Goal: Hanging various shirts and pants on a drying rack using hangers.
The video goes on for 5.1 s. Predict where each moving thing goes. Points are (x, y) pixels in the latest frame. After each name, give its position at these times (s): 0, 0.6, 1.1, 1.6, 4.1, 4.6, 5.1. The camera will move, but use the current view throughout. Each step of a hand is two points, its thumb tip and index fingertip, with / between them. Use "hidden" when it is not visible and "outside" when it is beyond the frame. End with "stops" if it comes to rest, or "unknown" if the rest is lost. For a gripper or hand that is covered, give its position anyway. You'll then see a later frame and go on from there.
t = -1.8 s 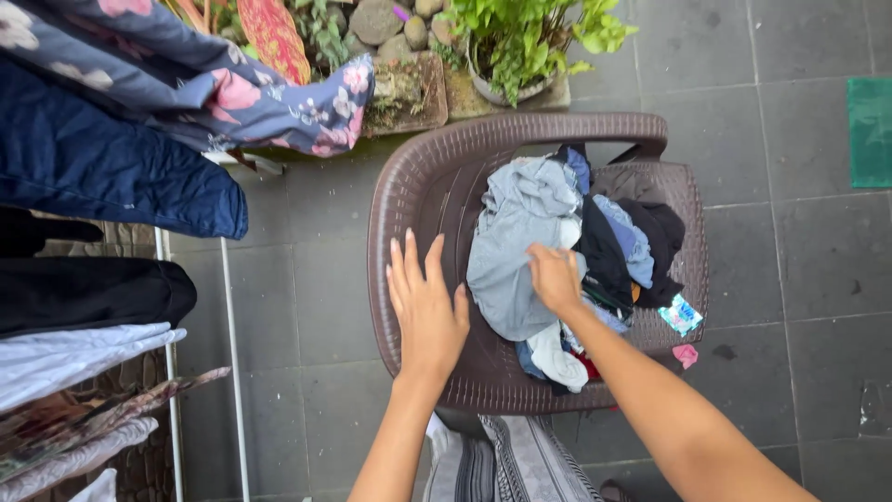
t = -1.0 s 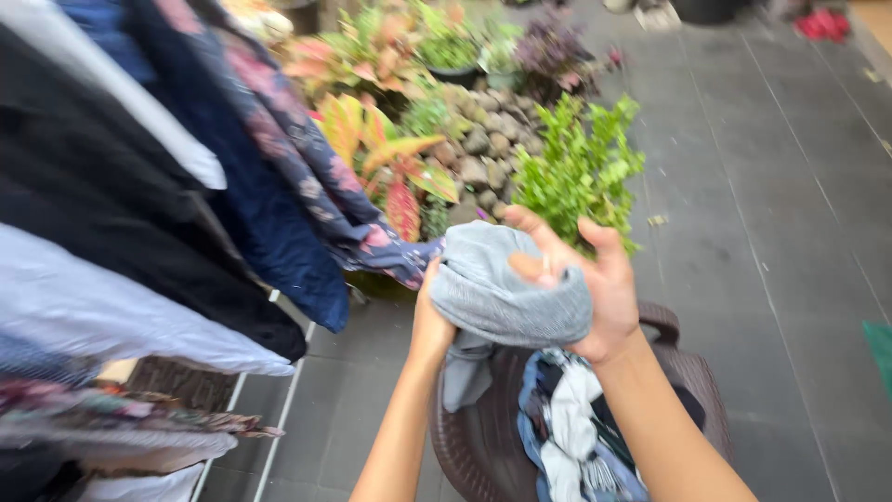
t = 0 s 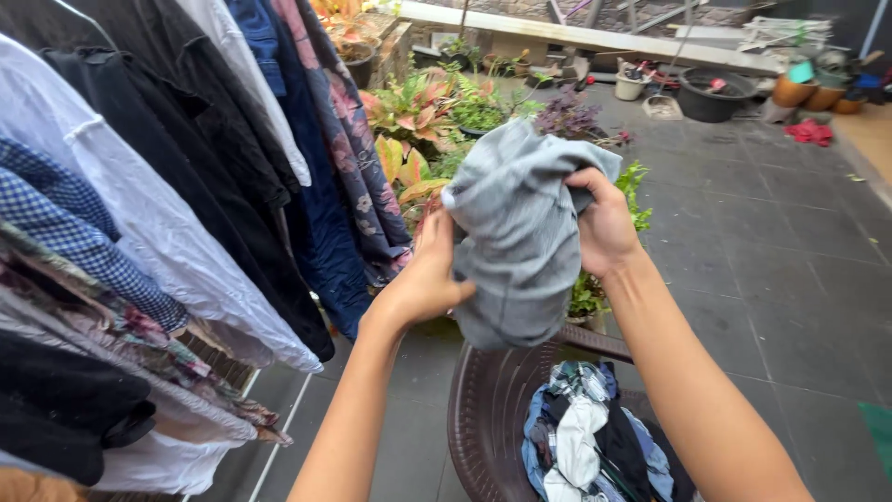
gray printed T-shirt: (519, 237) (534, 285) (549, 266) (520, 302) outside hidden hidden
left hand: (468, 289)/(459, 198) (528, 277)/(534, 254) (458, 228)/(453, 214) (382, 236)/(390, 212) outside unknown
right hand: (569, 174)/(538, 165) (620, 158)/(600, 158) (764, 100)/(738, 114) (710, 230)/(731, 209) unknown

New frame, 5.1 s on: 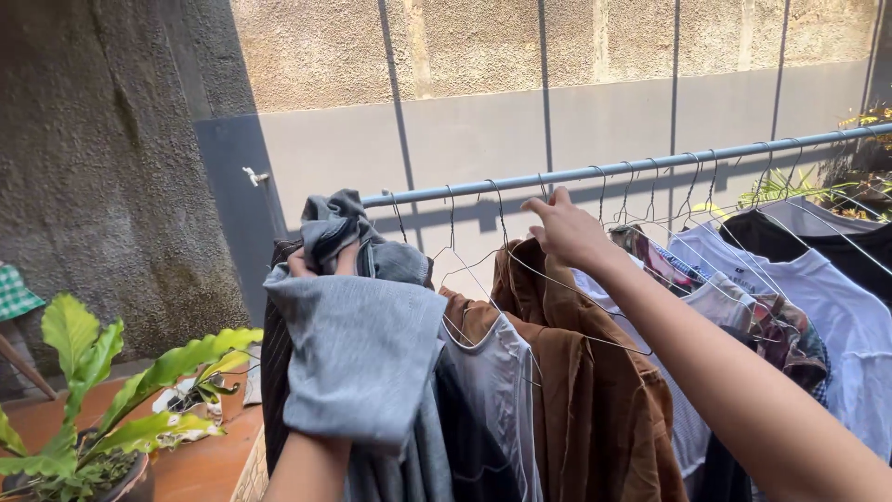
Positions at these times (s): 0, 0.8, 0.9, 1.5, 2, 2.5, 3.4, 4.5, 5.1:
gray printed T-shirt: (365, 342) (341, 330) (340, 330) (348, 320) (333, 345) (348, 339) (435, 301) (395, 328) (365, 380)
brown jacket on hanger: (606, 363) (631, 355) outside stops
brown pants on hanger: (544, 390) (544, 390) (544, 390) (551, 348) (544, 304) stops
white tank top on hanger: (495, 397) (495, 397) (495, 397) (495, 397) (553, 379) (574, 346) stops
black jacket on hanger: (467, 432) (467, 432) (467, 432) (467, 432) (467, 432) (493, 374) (585, 500) stops
left hand: (371, 234)/(332, 233) (329, 193)/(305, 197) (331, 195)/(308, 199) (338, 201)/(315, 202) (308, 213)/(286, 217) (316, 210)/(294, 212) (316, 205)/(305, 181) (311, 198)/(305, 185) unknown
right hand: (529, 233)/(526, 207) (528, 190)/(551, 194) (480, 212)/(507, 204) (463, 219)/(486, 210) (533, 233)/(543, 231) (489, 257)/(486, 256) (498, 171)/(482, 147) (479, 160)/(485, 140) unknown

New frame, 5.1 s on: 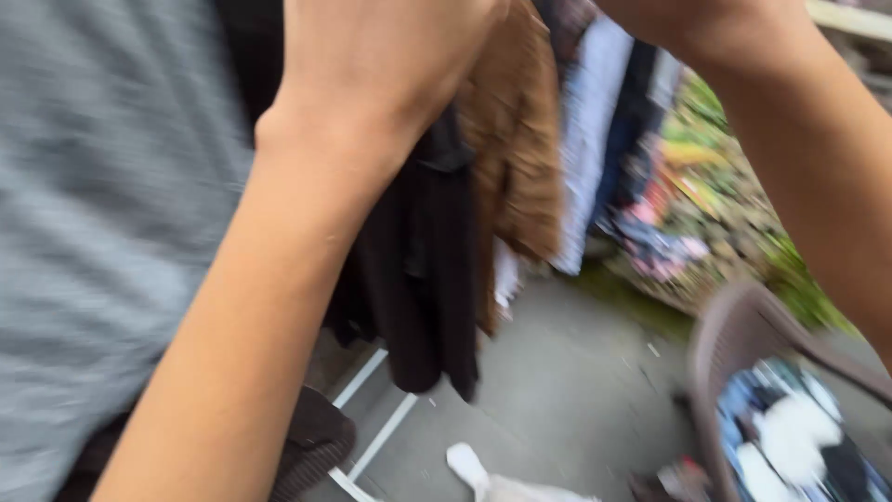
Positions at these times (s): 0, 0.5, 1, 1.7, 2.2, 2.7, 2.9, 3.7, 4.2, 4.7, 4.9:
green plaid shorts with white pockets: (792, 425) (792, 425) (792, 425) (792, 425) (794, 409) outside outside (799, 290) (701, 303) (702, 298) (694, 293)

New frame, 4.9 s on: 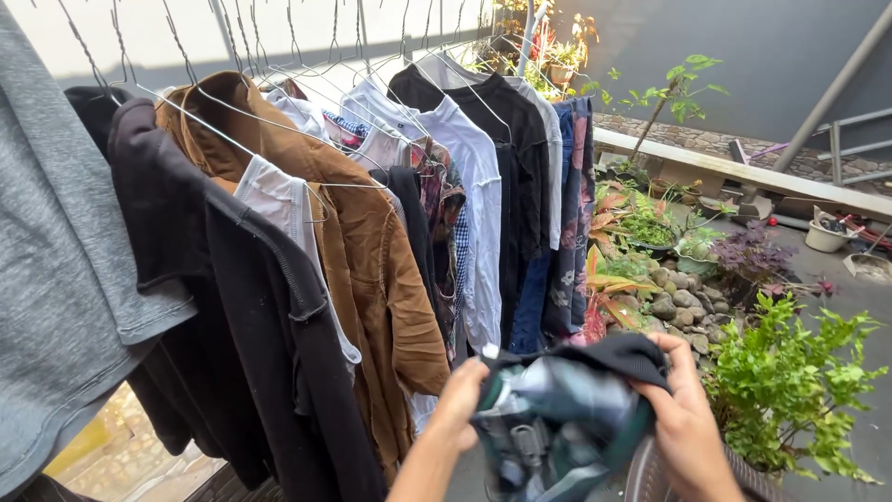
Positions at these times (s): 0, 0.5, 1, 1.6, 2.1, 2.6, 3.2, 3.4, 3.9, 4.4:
green plaid shorts with white pockets: (564, 411) (531, 432) (541, 399) (496, 402) (472, 363) (311, 393) outside outside outside outside
left hand: (495, 375)/(505, 368) (557, 408)/(542, 339) (432, 325)/(432, 309) (407, 325)/(409, 299) (461, 343)/(470, 272) (218, 356)/(211, 340) outside outside outside outside
right hand: (630, 377)/(634, 339) (574, 385)/(552, 349) (606, 329)/(591, 311) (558, 383)/(548, 360) (492, 398)/(480, 312) unknown

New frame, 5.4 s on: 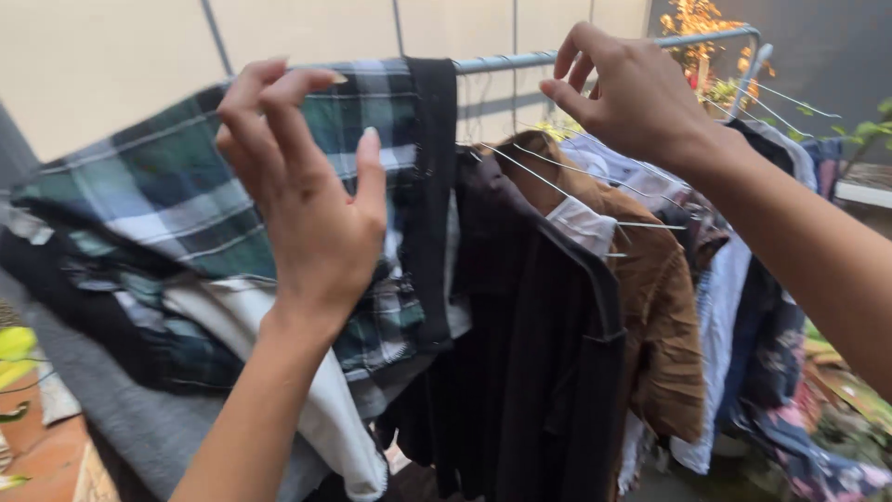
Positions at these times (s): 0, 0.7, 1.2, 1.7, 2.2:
left hand: (362, 146)/(316, 97) outside outside outside outside
right hand: (549, 88)/(571, 75) outside outside outside outside

